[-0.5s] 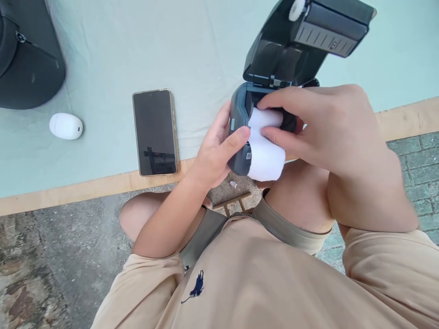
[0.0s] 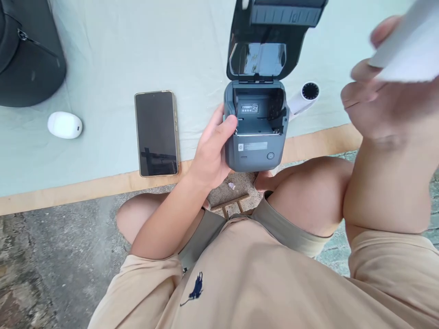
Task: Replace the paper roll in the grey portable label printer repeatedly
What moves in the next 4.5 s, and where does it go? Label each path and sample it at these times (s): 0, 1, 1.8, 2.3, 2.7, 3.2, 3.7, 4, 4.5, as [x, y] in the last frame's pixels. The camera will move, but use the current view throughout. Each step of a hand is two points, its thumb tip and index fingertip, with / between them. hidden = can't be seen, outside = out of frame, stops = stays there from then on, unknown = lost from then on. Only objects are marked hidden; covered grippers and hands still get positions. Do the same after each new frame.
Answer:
grey portable label printer: [255, 114] [255, 113] [257, 113] [258, 113] [257, 119] [258, 113] [255, 111] [255, 112] [258, 124]
white paper roll with small core: [410, 48] [353, 65] stops
thin white paper roll with wide black core: [304, 99] [299, 98] [353, 63] [299, 81] [267, 92] [264, 114] [262, 118] [259, 122] [262, 148]
left hand: [233, 109]/[247, 103] [231, 108]/[246, 97] [234, 108]/[247, 98] [240, 109]/[249, 99] [243, 108]/[250, 101] [242, 111]/[249, 102] [254, 131]/[245, 104] [257, 145]/[243, 105] [265, 145]/[243, 101]
right hand: [409, 23]/[378, 25] [281, 121]/[286, 82] [321, 92]/outside unknown

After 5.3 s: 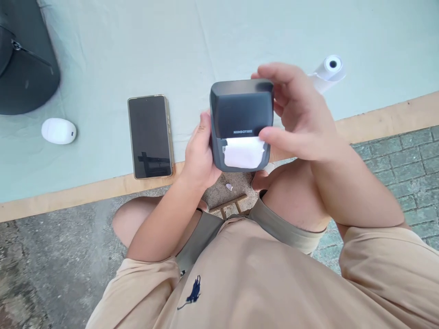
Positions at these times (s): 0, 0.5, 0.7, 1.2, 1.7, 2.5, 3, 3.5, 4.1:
grey portable label printer: [241, 123] [254, 119] [254, 118] [256, 117] [244, 111] [221, 100] [222, 102] [236, 112] [231, 103]
white paper roll with small core: [329, 70] [329, 70] [329, 70] [329, 70] [329, 70] [329, 70] [336, 72] [261, 98] [235, 115]
thin white paper roll with wide black core: [244, 151] [252, 124] [254, 123] [256, 124] [331, 66] [280, 101] [280, 101] hidden hidden
left hand: [209, 106]/[238, 107] [226, 107]/[247, 107] [233, 112]/[247, 112] [238, 112]/[247, 112] [211, 108]/[238, 109] [177, 90]/[223, 99] [190, 91]/[227, 97] [225, 108]/[228, 97] [234, 120]/[223, 100]
right hand: [263, 133]/[259, 74] [294, 97]/[305, 68] [281, 94]/[284, 92] [261, 129]/[254, 109] [325, 63]/[323, 44] [317, 86]/[344, 40] [337, 72]/[342, 44] [262, 119]/[258, 89] [248, 144]/[244, 134]

